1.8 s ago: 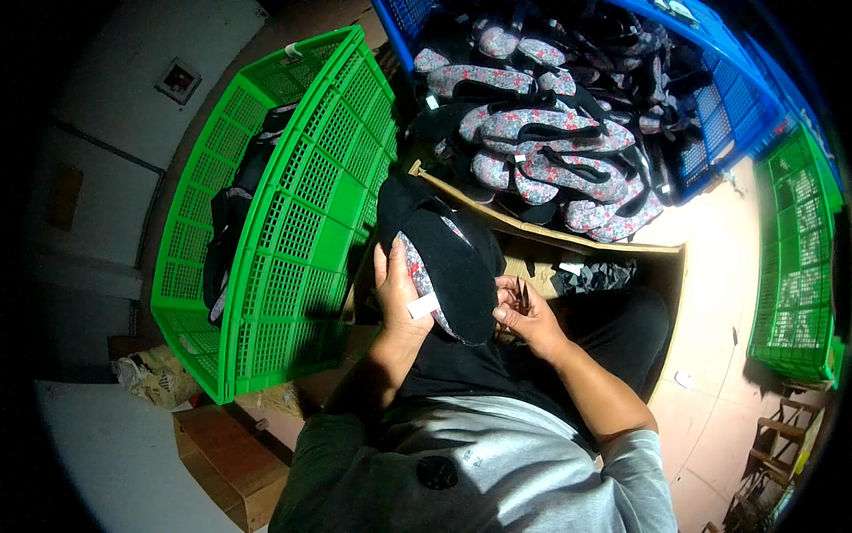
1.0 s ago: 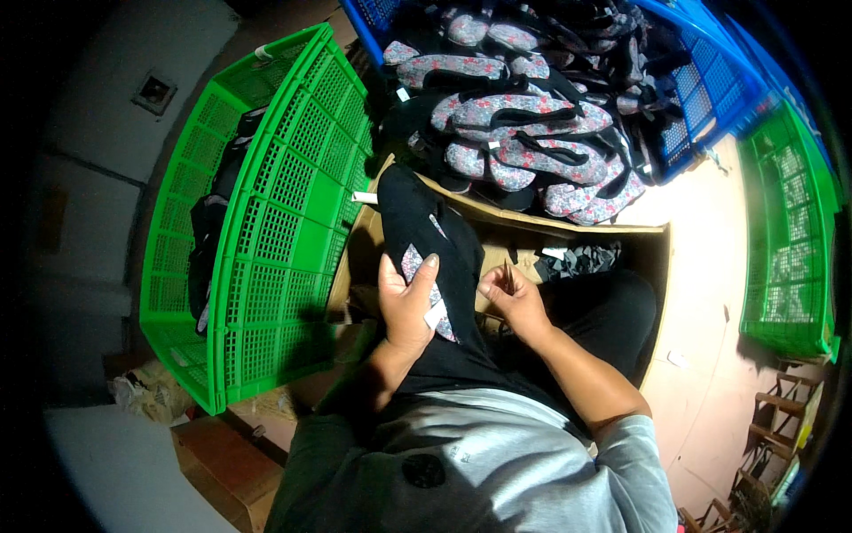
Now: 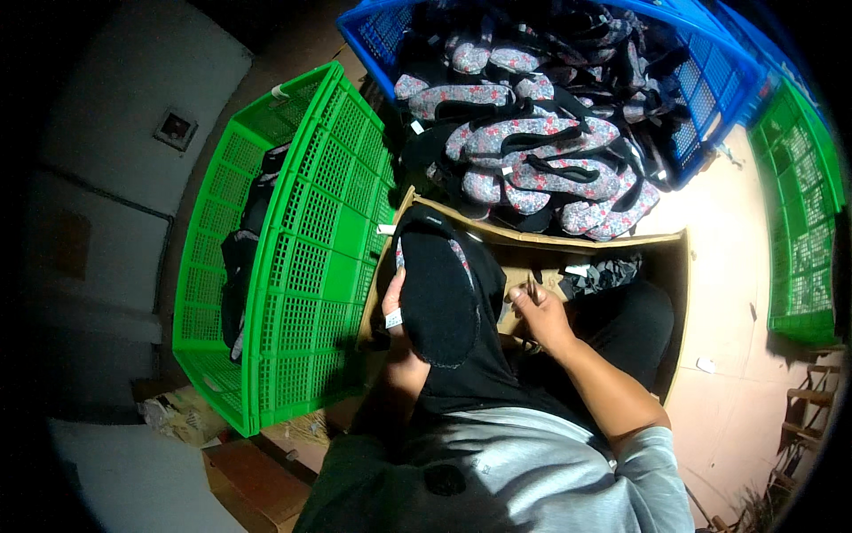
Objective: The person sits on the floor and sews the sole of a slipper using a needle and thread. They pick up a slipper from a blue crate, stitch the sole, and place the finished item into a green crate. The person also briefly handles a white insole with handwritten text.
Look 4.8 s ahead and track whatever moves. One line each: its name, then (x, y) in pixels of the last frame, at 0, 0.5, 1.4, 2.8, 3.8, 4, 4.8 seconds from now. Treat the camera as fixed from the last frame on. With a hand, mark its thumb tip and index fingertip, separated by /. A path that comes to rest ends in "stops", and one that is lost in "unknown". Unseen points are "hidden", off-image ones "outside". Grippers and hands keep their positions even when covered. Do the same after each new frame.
black slipper with floral lining: (439, 286) (441, 286) (450, 289) (454, 289) (455, 288) (456, 286) (519, 262)
small metal thread snips: (534, 292) (513, 295) (505, 303) (505, 310) (534, 287) (536, 282) (566, 289)
left hand: (400, 267)/(431, 253) (404, 266)/(432, 251) (412, 266)/(445, 257) (419, 268)/(445, 255) (421, 266)/(445, 254) (420, 265)/(443, 253) (499, 265)/(494, 239)
right hand: (513, 291)/(512, 304) (508, 302)/(499, 293) (503, 319)/(505, 297) (505, 323)/(504, 305) (525, 291)/(522, 283) (518, 290)/(525, 292) (555, 301)/(566, 269)

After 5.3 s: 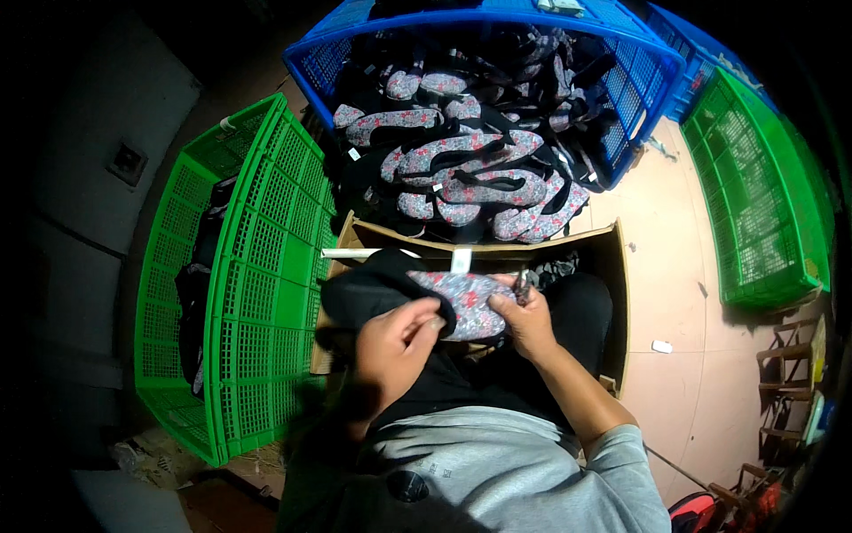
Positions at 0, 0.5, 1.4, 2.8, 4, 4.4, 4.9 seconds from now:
black slipper with floral lining: (426, 302) (424, 356) (418, 362) (419, 364) (419, 367) (417, 357) (438, 341)
small metal thread snips: (522, 286) (468, 319) (479, 313) (451, 331) (449, 333) (441, 321) (441, 283)
left hand: (431, 323)/(429, 301) (435, 342)/(447, 319) (446, 319)/(445, 317) (433, 301)/(436, 303) (439, 302)/(441, 305) (418, 292)/(418, 289) (449, 273)/(445, 259)
right hand: (493, 298)/(487, 280) (458, 321)/(444, 331) (470, 312)/(453, 324) (459, 337)/(454, 331) (456, 336)/(454, 335) (438, 337)/(441, 325) (435, 296)/(437, 300)

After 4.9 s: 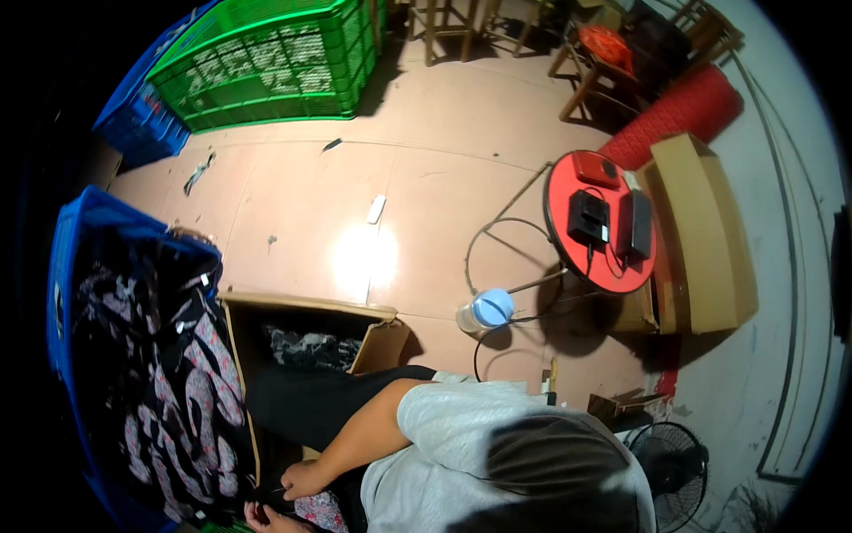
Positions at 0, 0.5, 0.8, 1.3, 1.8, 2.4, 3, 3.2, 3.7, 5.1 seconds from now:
black slipper with floral lining: (319, 512) (316, 499) (315, 502) (318, 500) (321, 502) (324, 504) (331, 517) (321, 526) (257, 466) (311, 523)
small metal thread snips: (280, 490) (273, 471) (274, 471) (273, 469) (274, 469) (276, 468) (293, 459) (292, 466) hidden hidden
left hand: (260, 504)/(250, 503) (251, 486)/(254, 483) (254, 490)/(256, 486) (256, 488)/(259, 485) (265, 485)/(258, 484) (267, 485)/(260, 482) (339, 529)/(332, 527) (332, 528)/(318, 529) (264, 463)/(248, 464) outside
right hand: (289, 498)/(296, 491) (285, 475)/(289, 473) (287, 479)/(290, 476) (287, 478)/(290, 477) (288, 479)/(291, 479) (294, 478)/(298, 479) (298, 471)/(305, 476) (297, 482)/(301, 484) (271, 470)/(249, 442) (312, 526)/(305, 517)

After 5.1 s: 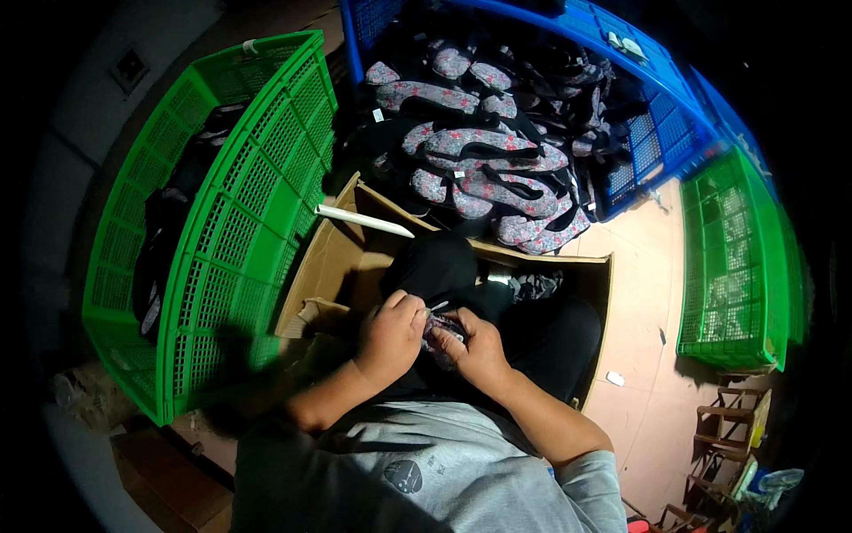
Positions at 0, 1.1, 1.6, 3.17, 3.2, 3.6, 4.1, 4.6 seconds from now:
black slipper with floral lining: (442, 333) (441, 314) (423, 329) (414, 322) (414, 323) (396, 327) (387, 315) (402, 320)
small metal thread snips: hidden (492, 277) (468, 324) (449, 311) (447, 315) (422, 325) (415, 316) (434, 342)
left hand: (424, 313)/(421, 312) (442, 340)/(420, 317) (398, 333)/(393, 323) (410, 332)/(410, 302) (409, 331)/(410, 301) (380, 279)/(376, 273) (371, 263)/(370, 262) (379, 294)/(380, 293)
right hand: (438, 333)/(443, 322) (461, 278)/(456, 280) (450, 321)/(449, 318) (443, 327)/(450, 313) (442, 330)/(449, 317) (420, 338)/(427, 325) (410, 328)/(417, 316) (420, 351)/(426, 338)

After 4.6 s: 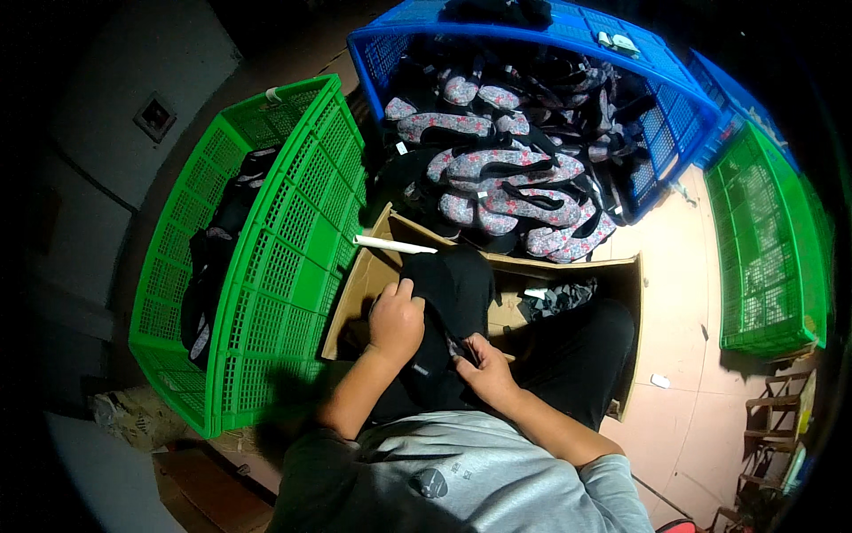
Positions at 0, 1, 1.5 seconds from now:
black slipper with floral lining: (437, 333) (452, 334) (454, 334)
left hand: (414, 310)/(415, 309) (469, 296)/(474, 260) (454, 293)/(470, 253)
right hand: (456, 361)/(461, 349) (481, 331)/(489, 303) (474, 337)/(478, 306)

